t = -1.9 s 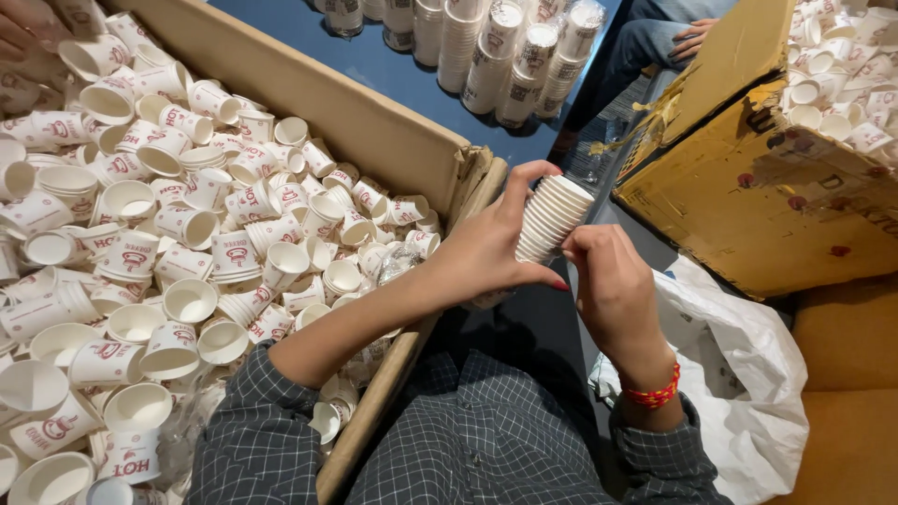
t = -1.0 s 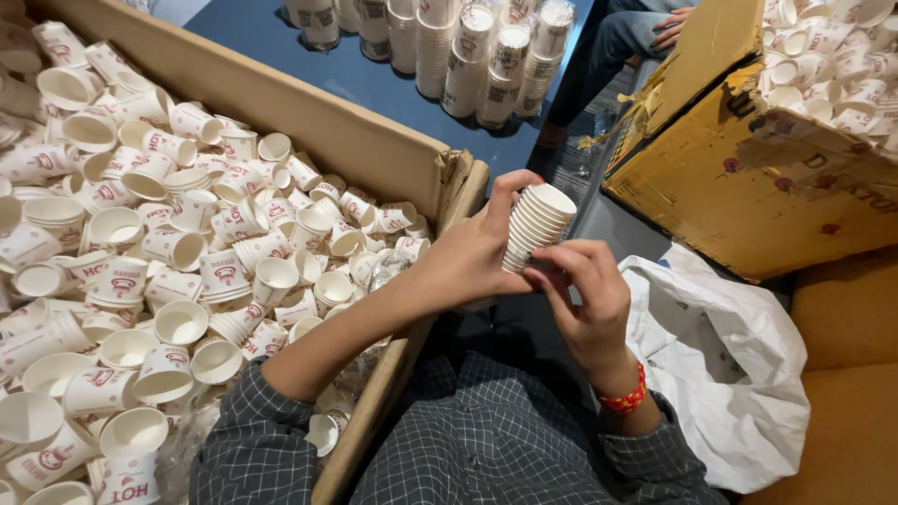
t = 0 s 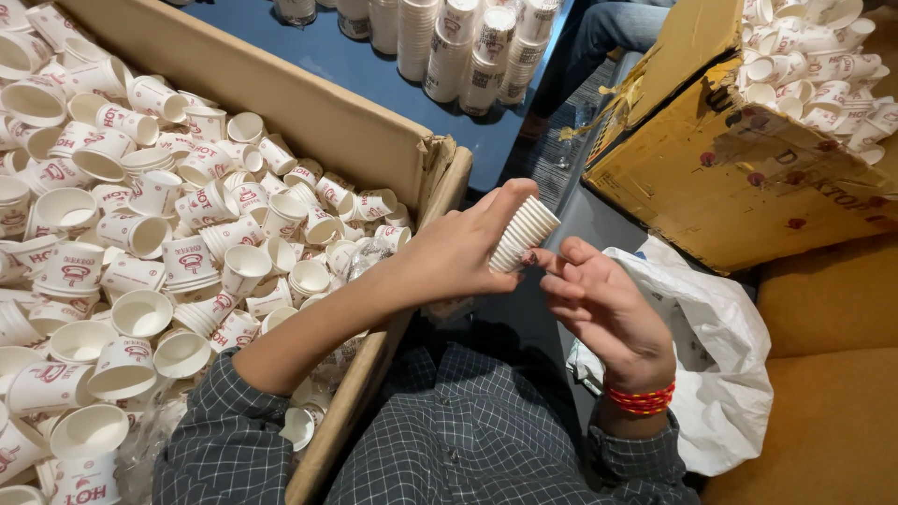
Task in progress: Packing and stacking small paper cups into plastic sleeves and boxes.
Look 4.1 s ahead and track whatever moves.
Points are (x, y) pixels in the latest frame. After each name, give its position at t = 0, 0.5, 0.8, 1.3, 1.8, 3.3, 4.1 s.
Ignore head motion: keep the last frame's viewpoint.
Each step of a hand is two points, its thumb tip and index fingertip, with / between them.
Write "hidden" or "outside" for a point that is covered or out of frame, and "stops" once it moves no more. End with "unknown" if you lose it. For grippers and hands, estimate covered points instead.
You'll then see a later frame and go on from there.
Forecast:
stack of paper cups in a clear plastic sleeve: (505, 250) (492, 271) (498, 267) (494, 271) (491, 261) (484, 265) (507, 280)
left hand: (516, 277)/(529, 187) (514, 295)/(541, 216) (521, 300)/(542, 210) (529, 296)/(564, 202) (529, 276)/(545, 210) (528, 238)/(545, 180) (530, 256)/(519, 231)
right hand: (575, 269)/(573, 257) (535, 295)/(551, 286) (557, 267)/(560, 261) (549, 266)/(552, 263) (545, 237)/(555, 232) (556, 235)/(559, 231) (561, 241)/(557, 227)

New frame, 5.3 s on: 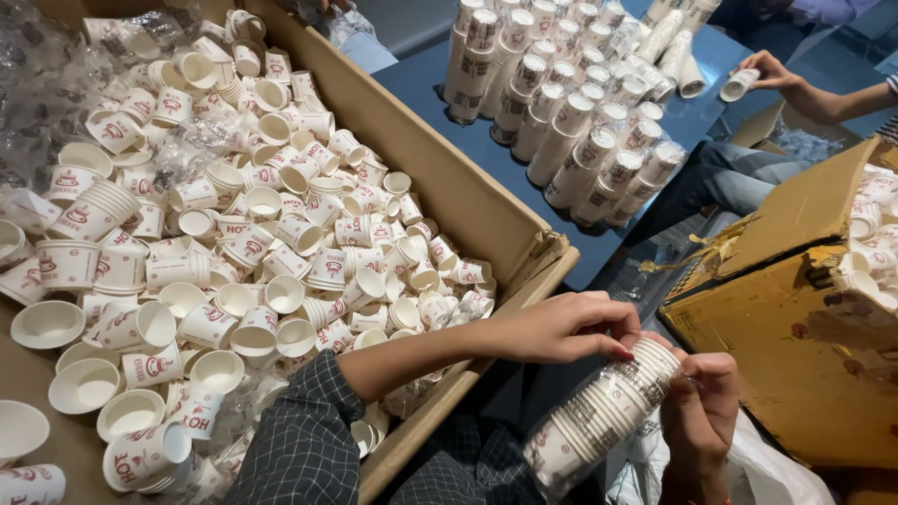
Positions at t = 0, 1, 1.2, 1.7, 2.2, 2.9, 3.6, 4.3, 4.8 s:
stack of paper cups in a clear plastic sleeve: (606, 410) (664, 439) (632, 432) (624, 365) (576, 382) (588, 379) (603, 381) (590, 361) (615, 297)
left hand: (623, 359)/(622, 351) (614, 394)/(634, 368) (616, 379)/(625, 358) (594, 371)/(619, 349) (622, 366)/(629, 346) (618, 349)/(629, 322) (611, 338)/(663, 313) (612, 393)/(653, 303) (609, 375)/(622, 260)
right hand: (681, 375)/(684, 368) (723, 365)/(704, 369) (716, 365)/(695, 374) (613, 370)/(650, 348) (610, 376)/(634, 352) (622, 394)/(679, 341) (670, 353)/(677, 349) (655, 338)/(660, 333) (641, 303)/(644, 300)

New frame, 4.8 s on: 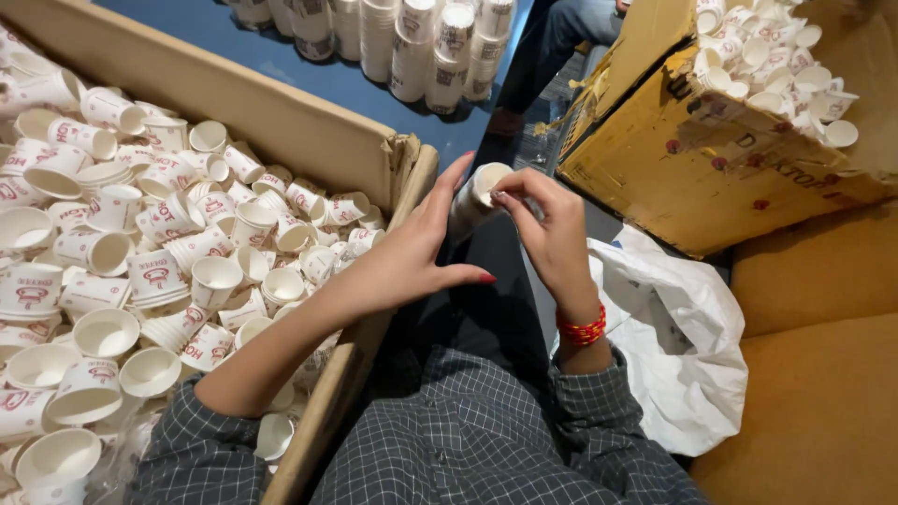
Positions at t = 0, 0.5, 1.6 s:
stack of paper cups in a clear plastic sleeve: (474, 201) (461, 264) (466, 276)
left hand: (491, 285)/(466, 159) (477, 286)/(491, 188) (483, 288)/(481, 218)
right hand: (502, 196)/(505, 192) (548, 201)/(547, 215) (501, 255)/(493, 230)

